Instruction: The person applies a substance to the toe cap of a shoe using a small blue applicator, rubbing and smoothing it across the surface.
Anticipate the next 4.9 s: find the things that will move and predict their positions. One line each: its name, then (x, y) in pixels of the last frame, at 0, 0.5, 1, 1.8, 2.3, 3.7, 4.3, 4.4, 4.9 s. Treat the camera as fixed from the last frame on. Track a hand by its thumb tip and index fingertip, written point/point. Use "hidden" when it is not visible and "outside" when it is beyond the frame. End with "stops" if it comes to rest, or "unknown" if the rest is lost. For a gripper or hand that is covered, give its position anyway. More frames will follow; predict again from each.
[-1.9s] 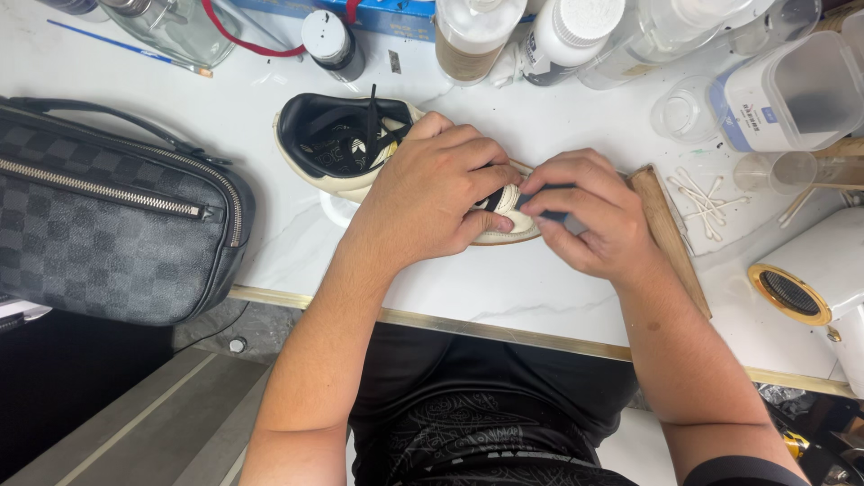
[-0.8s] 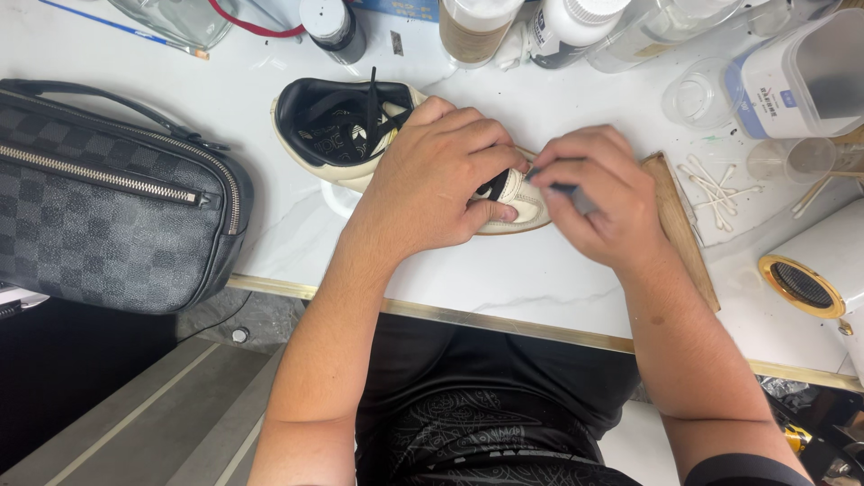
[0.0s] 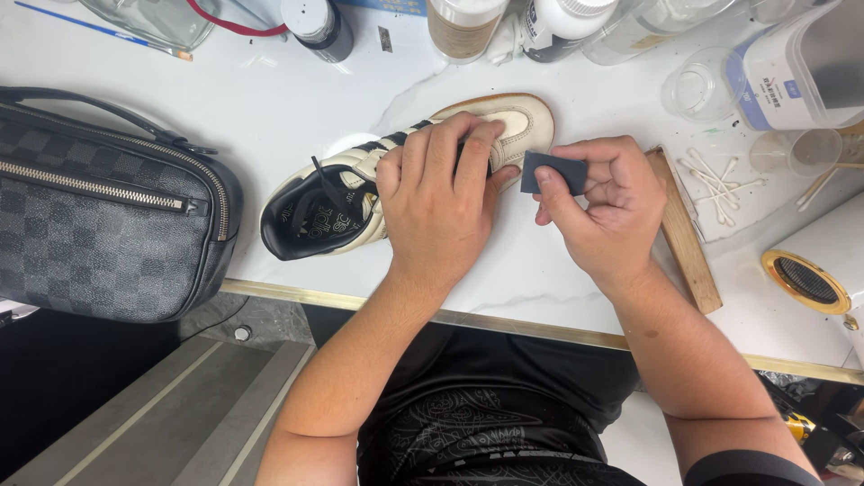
small dark blue applicator pad: (555, 174) (551, 167) (544, 179) (543, 174) (544, 176) (535, 194) (542, 185) (559, 171) (555, 168)
left hand: (520, 167)/(493, 123) (516, 163)/(498, 129) (507, 162)/(501, 130) (510, 163)/(499, 134) (511, 164)/(496, 126) (495, 174)/(501, 140) (493, 177)/(498, 140) (483, 176)/(498, 140) (504, 187)/(505, 140)
right hand: (543, 172)/(562, 153) (540, 165)/(561, 147) (534, 170)/(553, 160) (530, 167)/(551, 161) (531, 170)/(548, 163) (520, 185)/(540, 177) (530, 178)/(548, 171) (545, 162)/(562, 159) (542, 168)/(556, 148)

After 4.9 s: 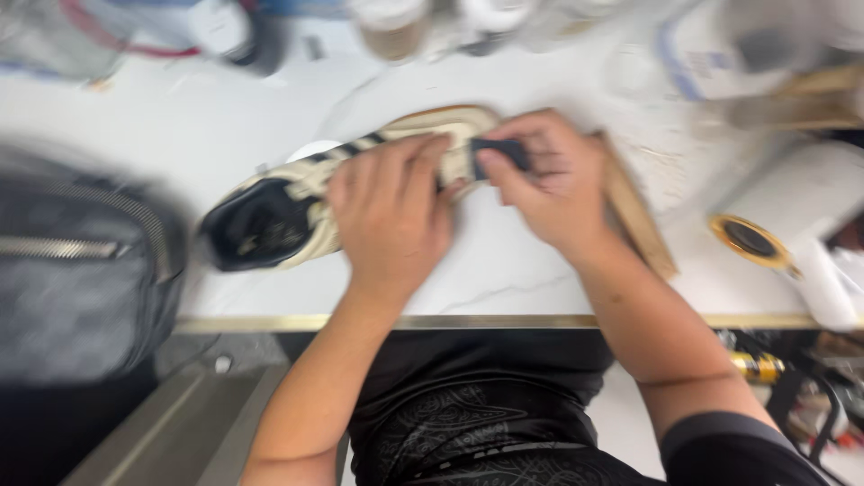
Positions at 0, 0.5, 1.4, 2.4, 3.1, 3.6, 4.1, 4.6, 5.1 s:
cream sneaker with black stripes: (348, 189) (375, 217) (396, 191) (406, 158) (398, 180) (393, 181) (385, 180) (389, 175) (382, 176)
small dark blue applicator pad: (499, 158) (510, 136) (517, 133) (522, 126) (534, 119) (527, 126) (518, 132) (517, 136) (526, 129)
left hand: (450, 185)/(441, 138) (463, 183)/(443, 161) (472, 171)/(453, 126) (487, 157)/(470, 101) (483, 161)/(464, 110) (475, 168)/(456, 99) (473, 167)/(464, 95) (474, 168)/(464, 99) (482, 163)/(465, 94)
right hand: (487, 160)/(498, 138) (486, 142)/(494, 122) (501, 169)/(509, 138) (495, 151)/(497, 119) (500, 141)/(508, 113) (494, 152)/(498, 125) (491, 156)/(494, 133) (485, 157)/(492, 132) (496, 152)/(501, 125)

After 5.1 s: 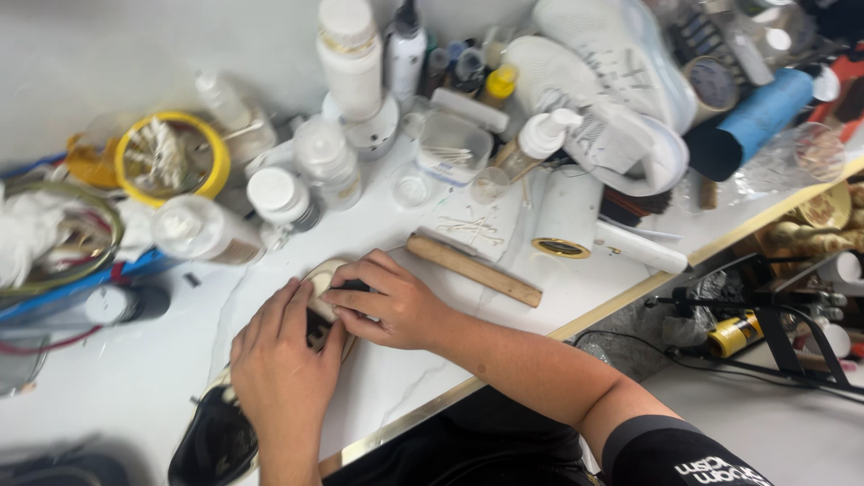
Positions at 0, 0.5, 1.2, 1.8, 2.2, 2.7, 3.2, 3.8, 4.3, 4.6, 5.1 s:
small dark blue applicator pad: (351, 288) (351, 286) (358, 283) (357, 281) (356, 274) (344, 290) (356, 271) (352, 284) (355, 280) (368, 275) (341, 284)
left hand: (343, 321)/(303, 287) (338, 325)/(296, 291) (344, 328)/(303, 294) (346, 324)/(304, 290) (348, 328)/(287, 302) (342, 321)/(285, 303) (341, 324)/(286, 297) (343, 332)/(294, 307) stops
right hand: (342, 312)/(328, 298) (339, 309)/(324, 294) (346, 301)/(330, 292) (344, 304)/(334, 291) (350, 278)/(338, 267) (338, 308)/(325, 300) (350, 284)/(337, 274) (349, 298)/(337, 294) (357, 284)/(345, 271) (365, 277)/(356, 270) (355, 297)/(340, 291)

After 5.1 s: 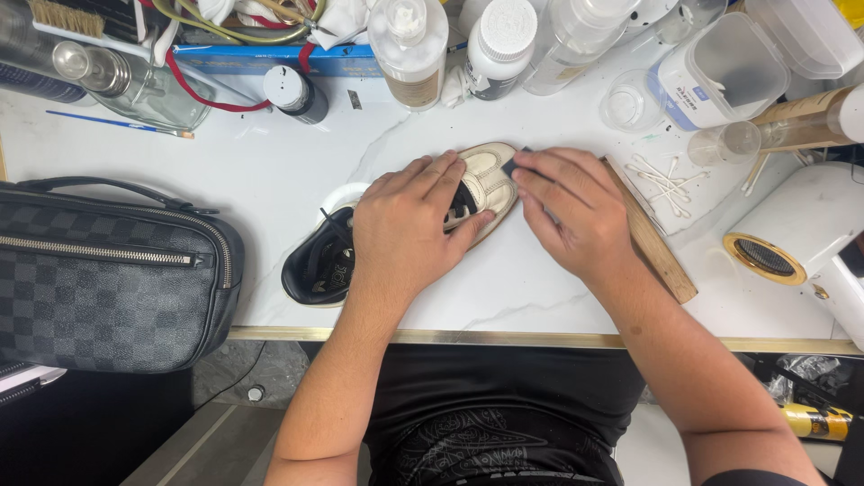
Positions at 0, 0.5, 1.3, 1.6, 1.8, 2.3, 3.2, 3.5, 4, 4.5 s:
cream sneaker with black stripes: (402, 225) (373, 217) (359, 202) stops
small dark blue applicator pad: (520, 165) (526, 204) (514, 206) (486, 216) (495, 202) (494, 199) (507, 201) (512, 186) stops
left hand: (489, 217)/(455, 166) (447, 257)/(454, 198) (477, 240)/(464, 189) (477, 235)/(472, 186) (480, 228)/(469, 191) stops
right hand: (522, 186)/(518, 171) (530, 218)/(518, 209) (496, 222)/(487, 209) (489, 231)/(484, 216) (497, 215)/(491, 201) (492, 213)/(485, 199) (501, 209)/(484, 199) (505, 199)/(490, 184) (508, 199)/(490, 190) (513, 206)/(493, 191)

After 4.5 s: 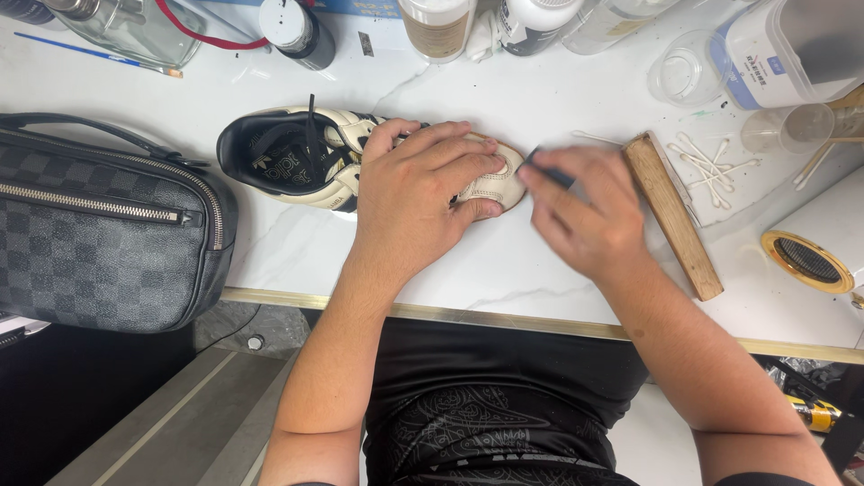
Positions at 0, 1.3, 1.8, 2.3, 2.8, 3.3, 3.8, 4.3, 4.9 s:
cream sneaker with black stripes: (373, 165) (394, 210) (400, 210) (398, 203) (377, 188) (377, 189) (379, 181) (388, 188) (386, 199)
small dark blue applicator pad: (545, 169) (532, 167) (548, 156) (558, 155) (545, 189) (545, 181) (578, 159) (573, 149) (573, 166)
left hand: (506, 213)/(500, 165) (513, 170)/(482, 131) (522, 178)/(496, 144) (520, 183)/(488, 144) (512, 226)/(501, 174) (512, 235)/(498, 166) (489, 231)/(497, 128) (492, 229)/(476, 142) (496, 238)/(484, 148)
right hand: (541, 188)/(524, 170) (520, 193)/(510, 163) (541, 177)/(524, 150) (553, 174)/(536, 155) (525, 210)/(522, 199) (532, 200)/(523, 186) (560, 176)/(562, 152) (562, 164)/(559, 141) (544, 181)/(542, 158)

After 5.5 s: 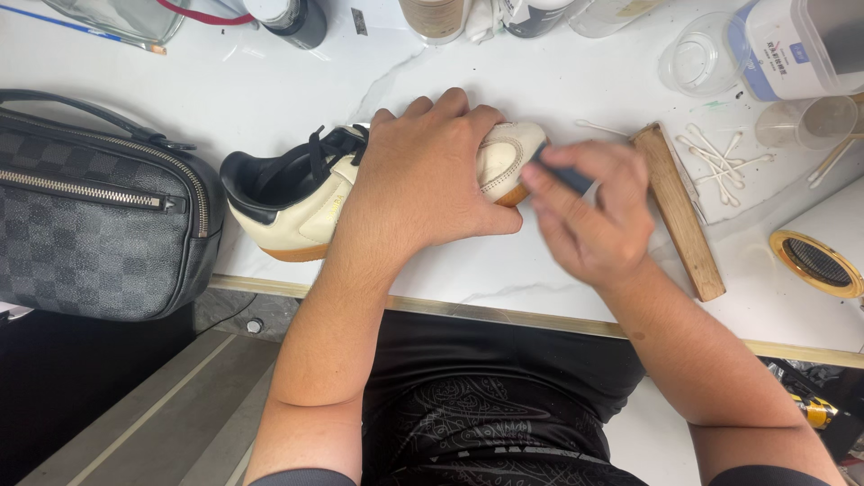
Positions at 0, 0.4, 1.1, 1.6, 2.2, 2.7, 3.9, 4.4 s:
cream sneaker with black stripes: (385, 185) (386, 186) (390, 188) (390, 191) (390, 188) (390, 187) (393, 191) (399, 198)
small dark blue applicator pad: (562, 169) (570, 150) (554, 180) (559, 169) (568, 177) (558, 184) (585, 169) (571, 168)
right hand: (530, 190)/(526, 170) (540, 171)/(534, 143) (525, 206)/(518, 179) (529, 197)/(526, 169) (536, 190)/(535, 177) (517, 200)/(523, 182) (580, 170)/(605, 141) (560, 170)/(576, 144)

